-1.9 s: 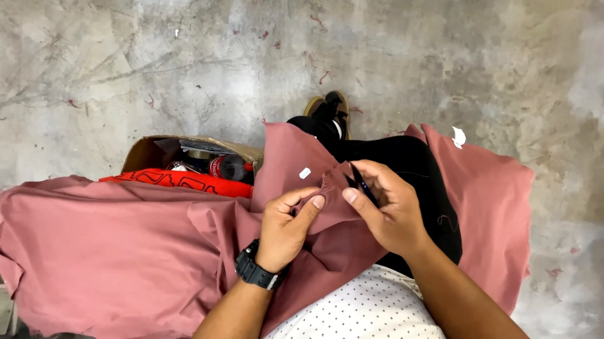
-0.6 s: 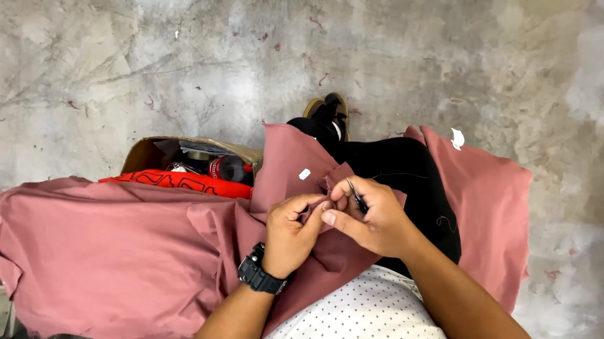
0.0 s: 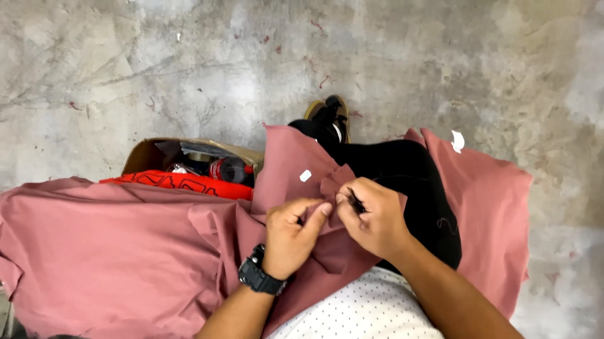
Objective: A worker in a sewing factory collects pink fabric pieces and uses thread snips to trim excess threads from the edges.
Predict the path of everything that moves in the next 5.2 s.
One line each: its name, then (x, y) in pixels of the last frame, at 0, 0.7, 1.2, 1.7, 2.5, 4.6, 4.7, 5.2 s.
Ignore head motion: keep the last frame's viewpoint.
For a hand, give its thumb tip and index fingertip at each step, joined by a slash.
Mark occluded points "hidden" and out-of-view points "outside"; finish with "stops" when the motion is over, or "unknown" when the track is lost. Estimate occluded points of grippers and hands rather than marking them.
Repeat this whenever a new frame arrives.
black and blue thread snips: (356, 202) (356, 188) (373, 175) (363, 183) (334, 211) hidden hidden (378, 167)
pink fabric piece: (318, 226) (321, 225) (316, 227) (308, 228) (312, 232) hidden (322, 228) (327, 244)
left hand: (324, 204)/(328, 205) (316, 200)/(322, 207) (302, 190)/(313, 198) (274, 180)/(292, 197) (282, 186)/(295, 204) unknown
right hand: (344, 193)/(341, 197) (337, 191)/(333, 197) (349, 185)/(346, 191) (334, 193)/(332, 195) (320, 204)/(327, 213) (341, 204)/(331, 199) (384, 172)/(373, 167) (357, 172)/(347, 159)

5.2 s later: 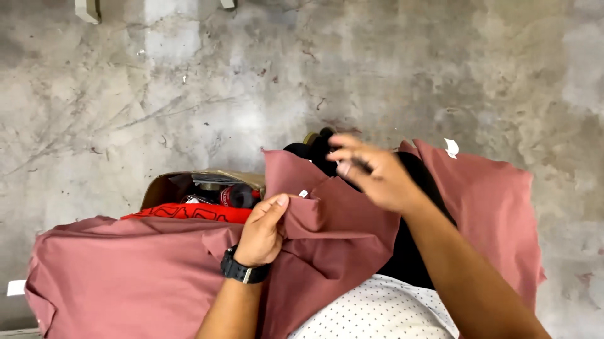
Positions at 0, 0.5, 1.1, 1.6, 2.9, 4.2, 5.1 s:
black and blue thread snips: (357, 165) (354, 188) (362, 193) (347, 201) (349, 201) (344, 203) (335, 201)
left hand: (283, 198)/(301, 196) (289, 198)/(302, 207) (290, 199)/(297, 204) (311, 203)/(314, 198) (314, 205)/(319, 200) (313, 203)/(319, 197) (306, 201)/(312, 194)
right hand: (338, 170)/(329, 160) (333, 212)/(328, 197) (343, 205)/(346, 212) (336, 216)/(338, 178) (334, 208)/(336, 182) (329, 210)/(330, 188) (327, 208)/(325, 185)

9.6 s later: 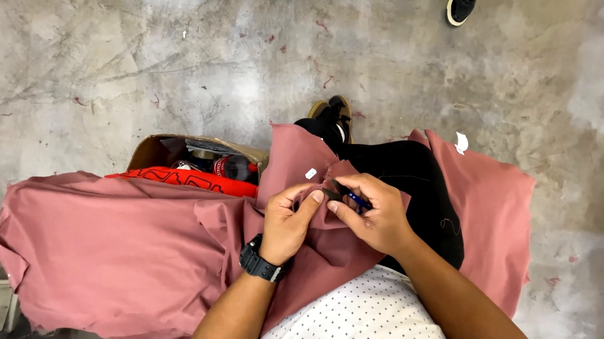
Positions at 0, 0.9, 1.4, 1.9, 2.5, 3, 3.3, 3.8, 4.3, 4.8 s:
right hand: (332, 203)/(335, 178) (333, 204)/(336, 178) (334, 205)/(336, 179) (335, 201)/(338, 177) (334, 199)/(338, 177) (333, 199)/(336, 177) (335, 198)/(338, 176) (341, 196)/(347, 171) (334, 199)/(336, 177) (332, 199)/(335, 179)

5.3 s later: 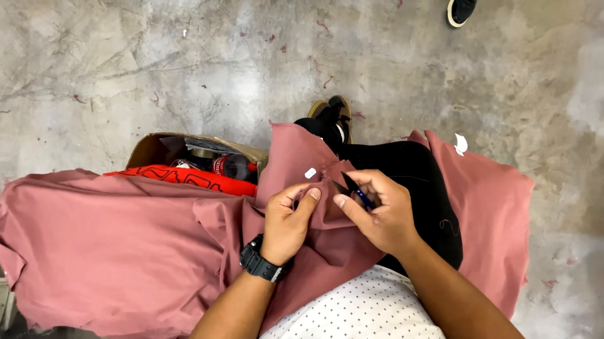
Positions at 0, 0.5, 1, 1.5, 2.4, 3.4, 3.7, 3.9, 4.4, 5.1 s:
black and blue thread snips: (355, 191) (365, 188) (358, 197) (361, 193) (390, 182) (461, 148) (376, 173) (379, 169) (386, 161) (392, 153)
pink fabric piece: (318, 228) (320, 227) (318, 228) (316, 229) (316, 228) (314, 223) (316, 228) (324, 227) (311, 222) (296, 228)
left hand: (316, 193)/(325, 187) (318, 195)/(326, 187) (317, 194)/(327, 189) (323, 197)/(332, 195) (322, 199)/(331, 203) (303, 195)/(315, 195) (315, 201)/(326, 209) (305, 198)/(313, 206) (271, 187)/(285, 186) (239, 204)/(250, 211)
right hand: (341, 198)/(346, 175) (338, 196)/(342, 182) (336, 191)/(338, 198) (351, 181)/(354, 188) (356, 188)/(360, 192) (432, 153)/(432, 154) (346, 193)/(341, 165) (407, 173)/(408, 168) unknown

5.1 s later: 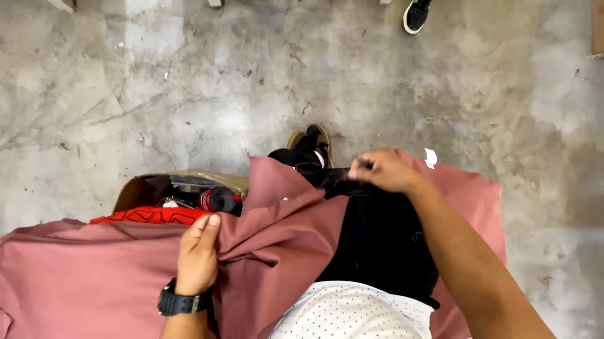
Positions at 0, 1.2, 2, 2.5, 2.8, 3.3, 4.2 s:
black and blue thread snips: (365, 165) hidden (566, 88) (463, 102) (400, 110) (412, 127) hidden
pink fabric piece: (274, 243) (270, 240) (266, 227) (269, 230) (263, 228) (303, 177) (397, 196)
left hand: (215, 221)/(226, 228) (201, 218)/(214, 217) (214, 212)/(226, 214) (217, 226)/(228, 227) (218, 217)/(230, 216) (300, 187)/(308, 188) (374, 272)/(386, 252)

